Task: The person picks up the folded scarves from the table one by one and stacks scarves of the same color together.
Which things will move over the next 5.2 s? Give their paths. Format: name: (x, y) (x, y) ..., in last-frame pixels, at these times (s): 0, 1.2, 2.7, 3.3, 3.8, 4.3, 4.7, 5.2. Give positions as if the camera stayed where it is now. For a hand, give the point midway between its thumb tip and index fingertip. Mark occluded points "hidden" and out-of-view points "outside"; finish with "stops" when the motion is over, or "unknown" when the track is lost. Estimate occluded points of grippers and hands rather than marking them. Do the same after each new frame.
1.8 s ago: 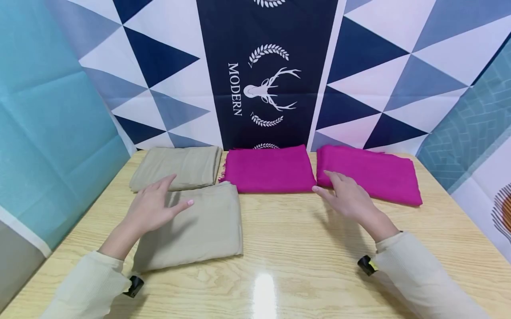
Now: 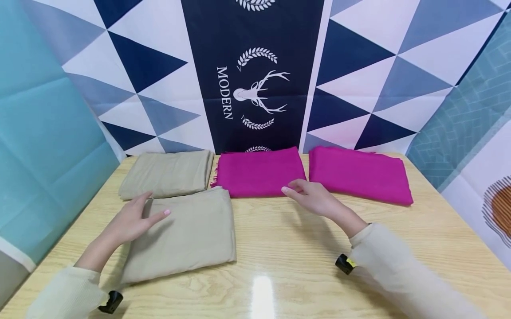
left hand: (168, 200) (147, 207) (145, 226) (145, 227) (149, 231) (156, 233) stops
right hand: (294, 188) (267, 193) (246, 206) (243, 209) (233, 211) (230, 216) stops

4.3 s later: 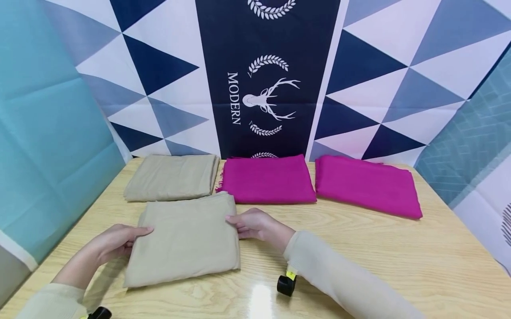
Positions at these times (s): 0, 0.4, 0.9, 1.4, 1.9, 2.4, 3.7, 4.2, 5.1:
folded beige scarf: (186, 238) (187, 239) (187, 238) (186, 238) (188, 235) (192, 235) (208, 211) (216, 204) (238, 201)
left hand: (160, 236) (159, 236) (161, 236) (160, 234) (161, 230) (165, 231) (178, 202) (183, 193) (205, 191)
right hand: (235, 222) (235, 221) (233, 221) (232, 221) (234, 215) (237, 215) (255, 195) (263, 188) (286, 187)

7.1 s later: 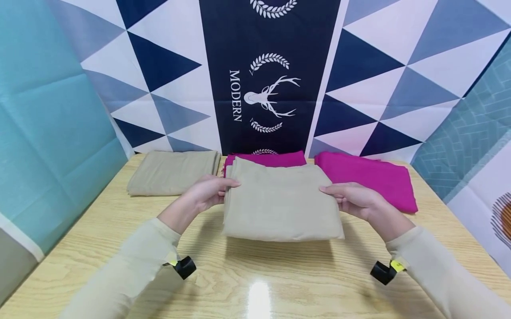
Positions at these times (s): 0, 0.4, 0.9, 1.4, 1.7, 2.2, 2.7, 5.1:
folded beige scarf: (280, 199) (289, 202) (296, 205) (298, 203) (299, 201) (303, 200) (307, 201) (324, 218)
left hand: (247, 185) (255, 186) (261, 188) (262, 186) (264, 185) (267, 183) (270, 184) (290, 201)
right hand: (328, 190) (336, 193) (342, 195) (344, 192) (346, 191) (349, 190) (353, 191) unknown

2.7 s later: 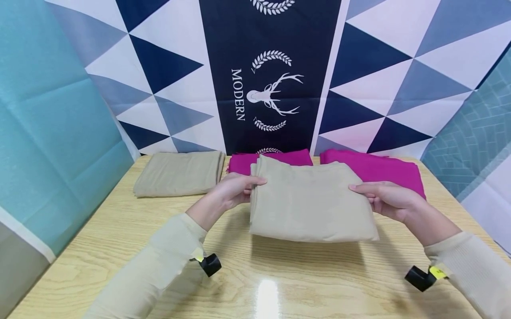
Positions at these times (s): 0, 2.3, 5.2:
folded beige scarf: (311, 199) (329, 217) (342, 240)
left hand: (274, 183) (294, 200) (303, 227)

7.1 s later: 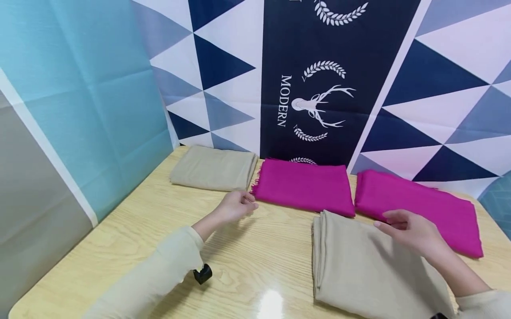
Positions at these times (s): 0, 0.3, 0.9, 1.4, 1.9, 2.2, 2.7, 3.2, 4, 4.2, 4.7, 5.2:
folded beige scarf: (216, 168) (216, 168) (216, 168) (216, 168) (216, 168) (216, 168) (216, 168) (216, 168) (217, 168) (216, 169) (213, 172) (211, 178)
left hand: (265, 204) (253, 196) (232, 183) (220, 175) (208, 171) (201, 167) (193, 166) (188, 171) (185, 175) (183, 174) (180, 179) (177, 187)
right hand: (389, 221) (368, 214) (335, 202) (305, 185) (289, 177) (281, 174) (271, 172) (262, 173) (256, 179) (252, 183) (253, 186) (250, 194)

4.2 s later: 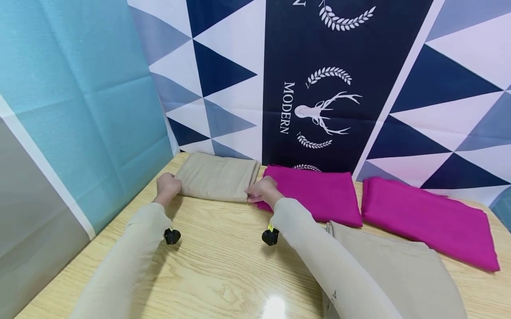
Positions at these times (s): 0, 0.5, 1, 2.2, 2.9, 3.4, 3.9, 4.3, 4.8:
folded beige scarf: (217, 177) (214, 181) (212, 188) (207, 201) stops
left hand: (183, 183) (180, 188) (177, 197) (171, 208) (177, 196) (178, 190) (180, 187) stops
right hand: (255, 191) (255, 195) (253, 204) (251, 222) (258, 204) (256, 201) (252, 200) stops

